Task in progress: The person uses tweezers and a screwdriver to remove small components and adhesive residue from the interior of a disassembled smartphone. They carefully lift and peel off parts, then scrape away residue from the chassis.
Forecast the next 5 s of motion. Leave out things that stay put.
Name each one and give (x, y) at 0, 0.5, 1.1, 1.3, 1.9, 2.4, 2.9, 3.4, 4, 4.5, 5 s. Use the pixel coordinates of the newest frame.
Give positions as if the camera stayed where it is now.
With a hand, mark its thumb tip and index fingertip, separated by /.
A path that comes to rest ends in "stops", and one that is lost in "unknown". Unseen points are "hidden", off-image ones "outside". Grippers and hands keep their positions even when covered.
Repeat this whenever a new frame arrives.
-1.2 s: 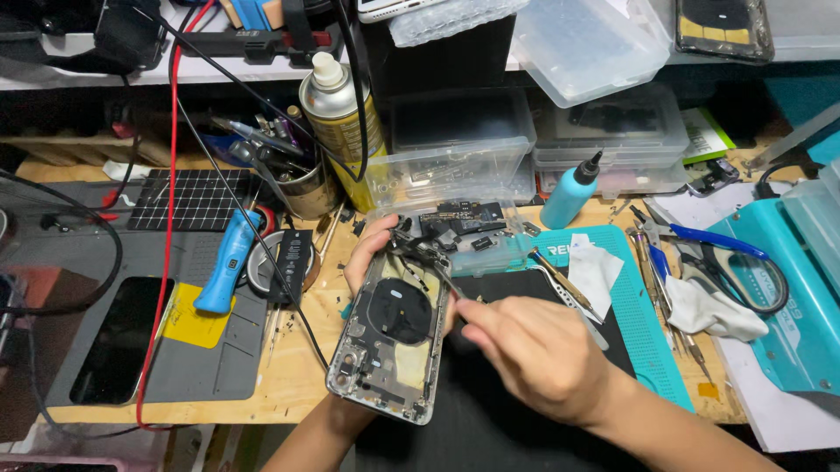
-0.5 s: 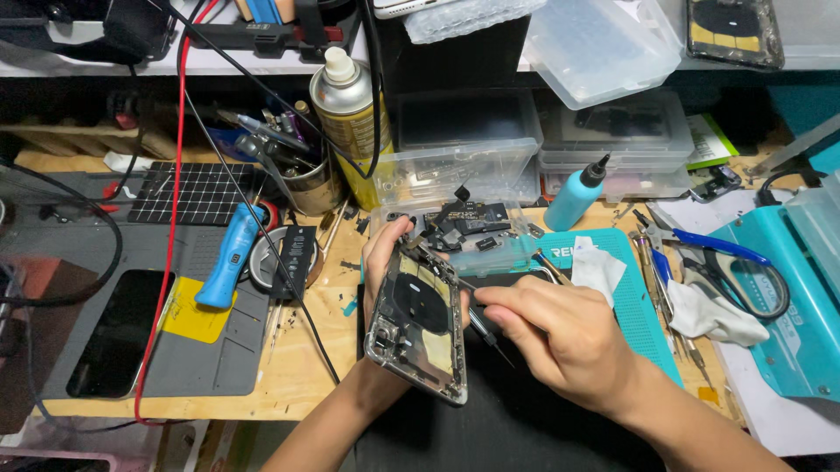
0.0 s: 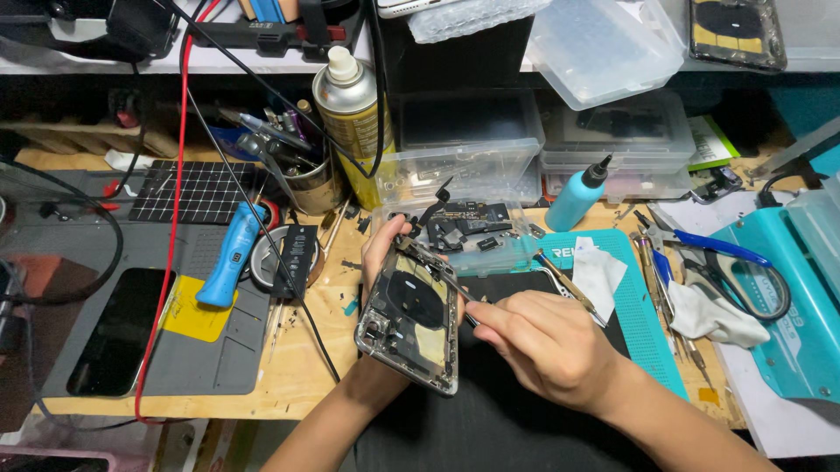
opened smartphone chassis: (411, 315) (406, 311) (405, 316) (405, 315) (417, 310) (412, 310) (396, 312) (393, 314) (404, 278) (465, 252) (407, 272)
thin metal scraper tool: (466, 296) (479, 293) (492, 296) (492, 295) (477, 300) (467, 298) (468, 290) (475, 298) (652, 218) hidden hidden
blue squeeze bottle with black nozzle: (577, 197) (577, 197) (577, 197) (577, 197) (577, 197) (577, 197) (577, 197) (577, 197) (577, 197) (583, 205) (566, 282)
left hand: (464, 297)/(397, 221) (470, 299)/(408, 224) (473, 302)/(409, 223) (475, 302)/(410, 223) (471, 298)/(421, 226) (466, 301)/(411, 224) (460, 298)/(400, 224) (460, 299)/(404, 222) (467, 310)/(412, 217) (527, 303)/(483, 212) (469, 289)/(425, 208)
right hand: (482, 329)/(478, 307) (494, 320)/(493, 298) (511, 307)/(513, 295) (510, 309)/(510, 298) (493, 325)/(494, 309) (476, 323)/(478, 304) (486, 308)/(488, 296) (493, 316)/(495, 302) (657, 204)/(640, 210) (562, 219)/(595, 183) (563, 319)/(554, 269)

